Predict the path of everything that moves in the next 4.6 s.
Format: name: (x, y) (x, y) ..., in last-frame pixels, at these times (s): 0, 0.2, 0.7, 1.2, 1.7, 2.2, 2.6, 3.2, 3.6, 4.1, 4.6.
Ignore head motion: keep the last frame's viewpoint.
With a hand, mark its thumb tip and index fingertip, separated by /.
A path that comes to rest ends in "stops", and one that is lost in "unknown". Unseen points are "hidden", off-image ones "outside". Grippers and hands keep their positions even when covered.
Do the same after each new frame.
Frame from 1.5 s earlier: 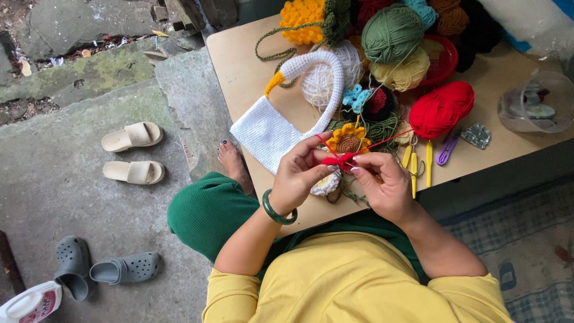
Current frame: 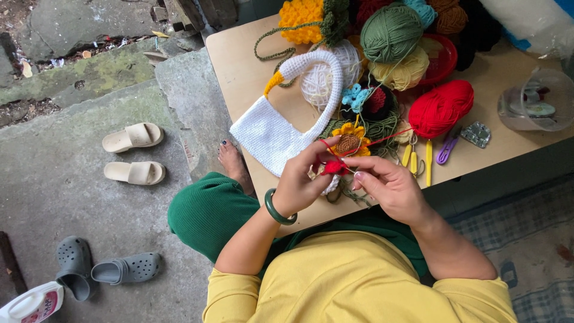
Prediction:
small red crochet piece: (335, 168) (334, 167) (340, 165) (333, 158) (332, 162) (335, 169) (339, 174) (333, 173) (333, 173) (335, 177) (335, 179)
yellow-handled crochet hook: (357, 174) (356, 173) (360, 193) (361, 187) (353, 167) (353, 171) (355, 179) (352, 175) (352, 174) (353, 179) (355, 184)
left hand: (334, 172)/(336, 138) (334, 165)/(342, 145) (336, 168)/(338, 148) (337, 164)/(322, 128) (337, 165)/(325, 131) (336, 171)/(330, 140) (340, 177)/(337, 148) (342, 178)/(336, 137) (342, 179)/(336, 138) (339, 182)/(340, 147) (337, 187)/(346, 158)
right hand: (358, 175)/(346, 160) (355, 175)/(345, 157) (351, 169)/(343, 154) (350, 171)/(343, 151) (356, 169)/(351, 161) (362, 177)/(352, 175) (368, 182)/(355, 181) (360, 180)/(349, 174) (360, 178)/(350, 172) (365, 184)/(354, 183) (369, 191)/(355, 189)

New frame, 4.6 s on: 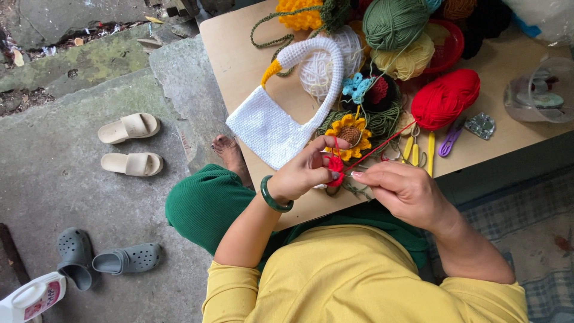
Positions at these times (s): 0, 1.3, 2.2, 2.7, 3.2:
small red crochet piece: (335, 170) (340, 161) (344, 166) stops
left hand: (336, 177)/(346, 147) (341, 160)/(347, 133) (340, 167)/(342, 134) (342, 165)/(341, 131) (341, 166)/(340, 129)
right hand: (369, 182)/(355, 180) (359, 167)/(350, 154) (359, 169)/(350, 158) (365, 166)/(352, 162) (365, 168)/(354, 166)

